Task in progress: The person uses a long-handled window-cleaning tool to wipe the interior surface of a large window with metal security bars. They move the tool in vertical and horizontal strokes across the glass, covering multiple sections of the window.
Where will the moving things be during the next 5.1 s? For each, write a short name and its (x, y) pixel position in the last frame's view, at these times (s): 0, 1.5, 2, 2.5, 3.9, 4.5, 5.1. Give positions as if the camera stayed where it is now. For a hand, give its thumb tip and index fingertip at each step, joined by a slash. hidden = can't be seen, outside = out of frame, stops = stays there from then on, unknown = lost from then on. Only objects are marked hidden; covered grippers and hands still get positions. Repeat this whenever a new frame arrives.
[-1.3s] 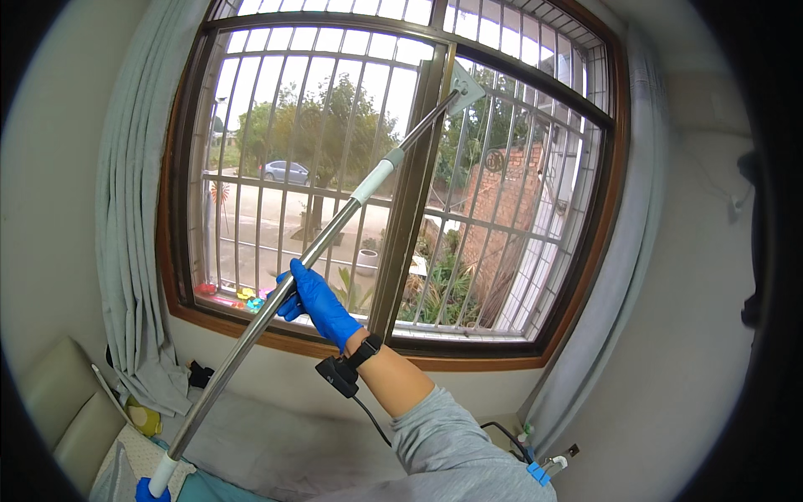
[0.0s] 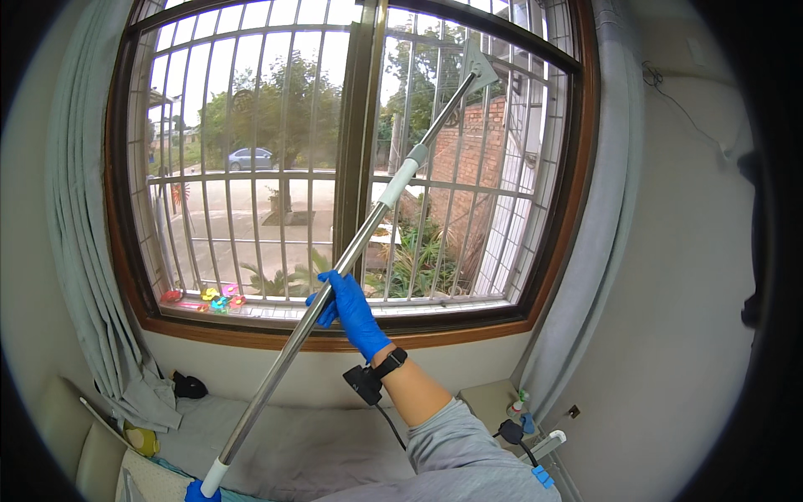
long-handled window cleaner with triangular head: (363, 237) (425, 259) (321, 299) (280, 350) (470, 247) (477, 276) (453, 310)
left hand: (216, 489)/(204, 485) (239, 472)/(230, 464) outside outside (352, 418)/(336, 424) (360, 432)/(346, 435) (317, 455)/(309, 458)
right hand: (332, 272)/(322, 279) (395, 278)/(392, 284) (267, 360)/(273, 365) (233, 413)/(236, 420) (465, 241)/(460, 247) (471, 269)/(466, 272) (447, 307)/(442, 312)

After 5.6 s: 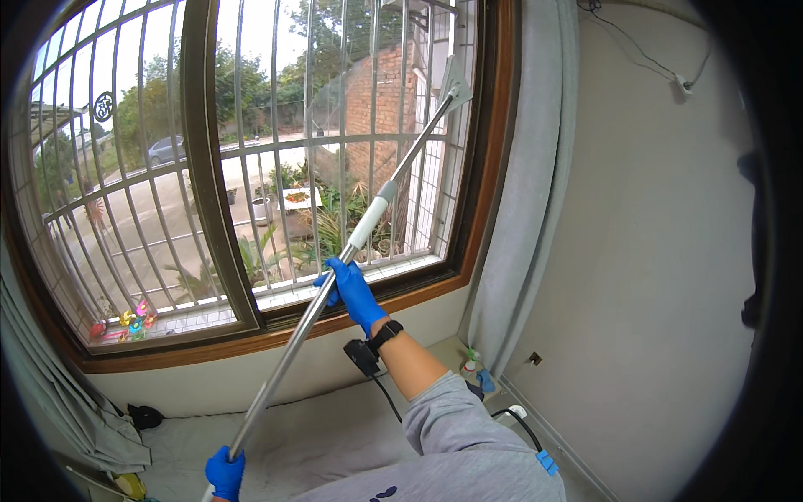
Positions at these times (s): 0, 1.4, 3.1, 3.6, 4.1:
long-handled window cleaner with triangular head: (346, 257) (327, 336) (289, 188) (297, 268) (307, 325)
left hand: (244, 455)/(232, 462) (213, 480)/(202, 481) (83, 375)/(74, 377) (96, 398)/(88, 396) (138, 434)/(131, 434)
right hand: (334, 259)/(326, 265) (311, 337)/(308, 347) (289, 177)/(275, 195) (292, 258)/(279, 273) (306, 316)/(295, 324)

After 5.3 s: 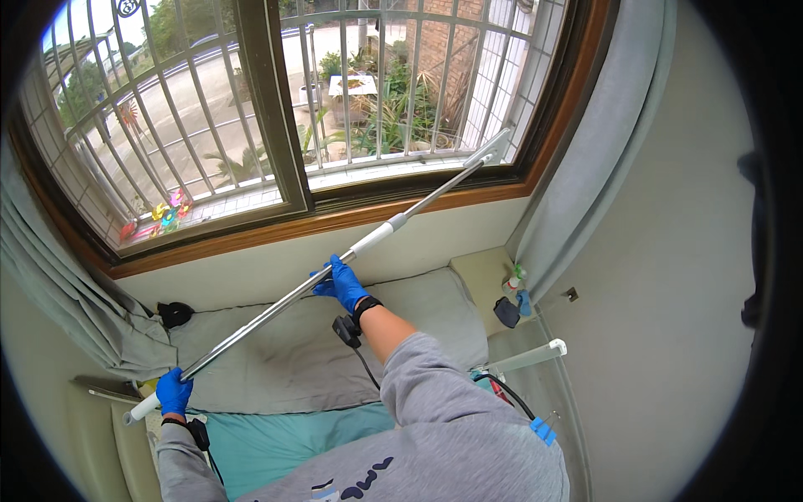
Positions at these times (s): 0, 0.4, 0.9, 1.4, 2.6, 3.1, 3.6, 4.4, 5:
long-handled window cleaner with triangular head: (336, 264) (281, 296) (272, 326) (358, 285) (334, 284) (259, 349) (296, 327) (359, 245) (258, 311)
left hand: (190, 379)/(182, 378) (153, 419)/(149, 419) (168, 454)/(163, 455) (220, 414)/(214, 413) (208, 430)/(203, 431) (198, 486)/(196, 489) (221, 467)/(217, 469) (227, 409)/(219, 412) (200, 460)/(195, 465)
right hand: (333, 254)/(323, 265) (264, 294)/(258, 306) (250, 330)/(248, 340) (348, 281)/(341, 288) (321, 283)/(315, 298) (232, 360)/(235, 371) (276, 332)/(276, 341) (351, 239)/(342, 250) (232, 322)/(233, 336)

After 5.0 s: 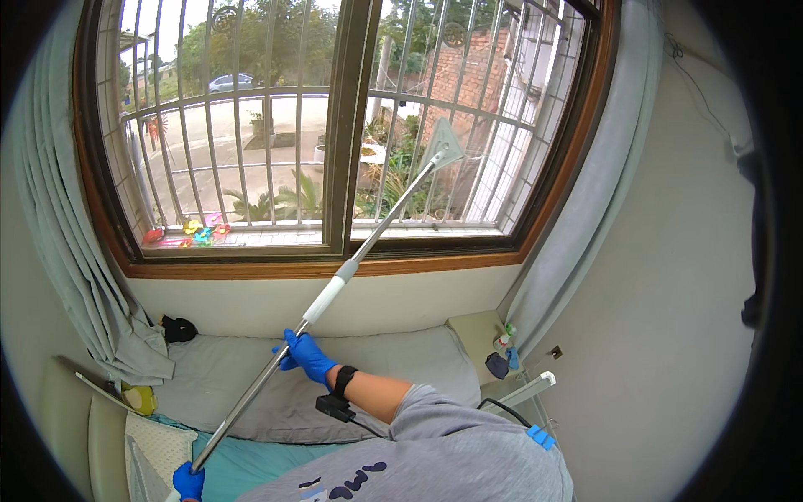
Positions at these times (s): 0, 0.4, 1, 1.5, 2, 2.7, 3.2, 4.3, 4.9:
long-handled window cleaner with triangular head: (302, 326) (293, 324) (398, 229) (412, 250) (310, 298) (316, 276) (317, 261) (288, 391) (257, 395)
left hand: (202, 468)/(195, 472) (204, 474)/(205, 486) (265, 405)/(257, 408) (273, 410)/(263, 413) (211, 462)/(203, 465) (275, 468)/(269, 472) (285, 453)/(281, 460) outside outside
right hand: (285, 329)/(281, 342) (275, 329)/(275, 340) (392, 223)/(382, 235) (405, 244)/(396, 255) (292, 301)/(294, 311) (300, 283)/(303, 296) (304, 265)/(307, 277) (269, 396)/(275, 410) (244, 395)/(242, 411)

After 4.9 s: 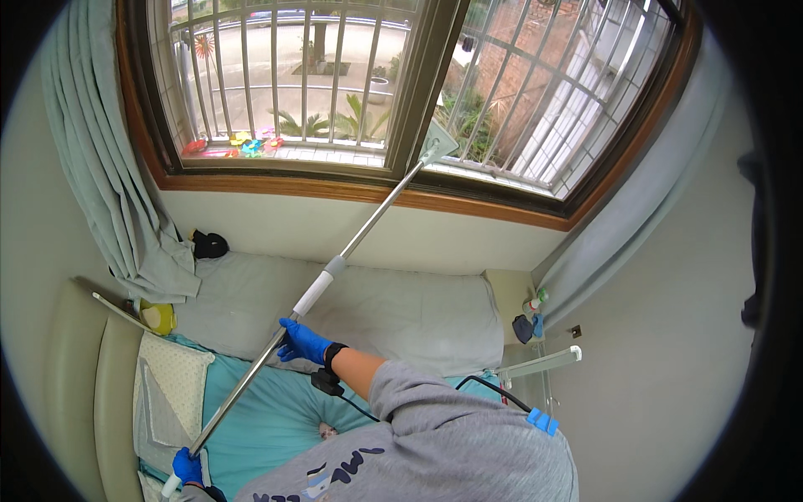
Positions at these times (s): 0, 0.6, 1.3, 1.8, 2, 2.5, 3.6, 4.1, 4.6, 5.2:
long-handled window cleaner with triangular head: (292, 319) (293, 318) (304, 304) (307, 286) (302, 313) (313, 332) (341, 296) (332, 322) (401, 288) (402, 264)
left hand: (196, 454)/(190, 456) (189, 461)/(185, 464) (210, 467)/(206, 470) (217, 458)/(210, 462) (217, 464)/(213, 467) (218, 476)/(220, 487) (234, 448)/(229, 451) (229, 468)/(229, 472) (259, 430)/(253, 432) (236, 399)/(229, 403)
right hand: (282, 318)/(276, 336) (284, 318)/(275, 335) (294, 309)/(287, 329) (297, 289)/(288, 312) (293, 313)/(287, 334) (304, 333)/(298, 351) (334, 295)/(325, 315) (325, 322)/(315, 341) (399, 281)/(384, 300) (403, 252)/(387, 269)

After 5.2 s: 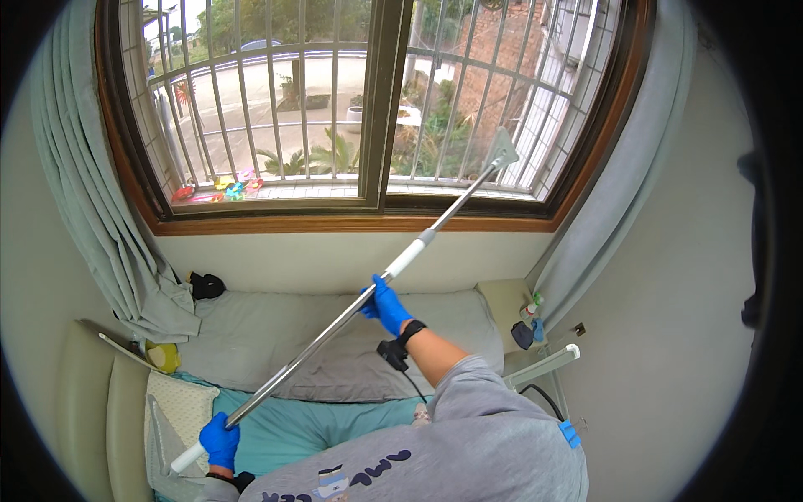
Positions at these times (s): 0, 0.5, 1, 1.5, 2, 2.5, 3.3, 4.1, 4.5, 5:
long-handled window cleaner with triangular head: (375, 286) (284, 331) (309, 331) (391, 297) (450, 260) (380, 277) (337, 300) (462, 241) (504, 150) (429, 104)
left hand: (233, 423)/(227, 427) (180, 473)/(176, 475) (193, 468)/(190, 471) (238, 429)/(236, 428) (286, 373)/(283, 371) (222, 408)/(217, 409) (201, 425)/(199, 434) (296, 359)/(292, 368) (354, 313)/(340, 319) (337, 325)/(331, 331)
right hand: (376, 275)/(363, 293) (273, 327)/(264, 347) (301, 326)/(289, 344) (389, 290)/(373, 307) (447, 254)/(433, 267) (373, 270)/(361, 288) (328, 291)/(316, 310) (463, 232)/(443, 247) (506, 138)/(487, 157) (425, 94)/(417, 118)

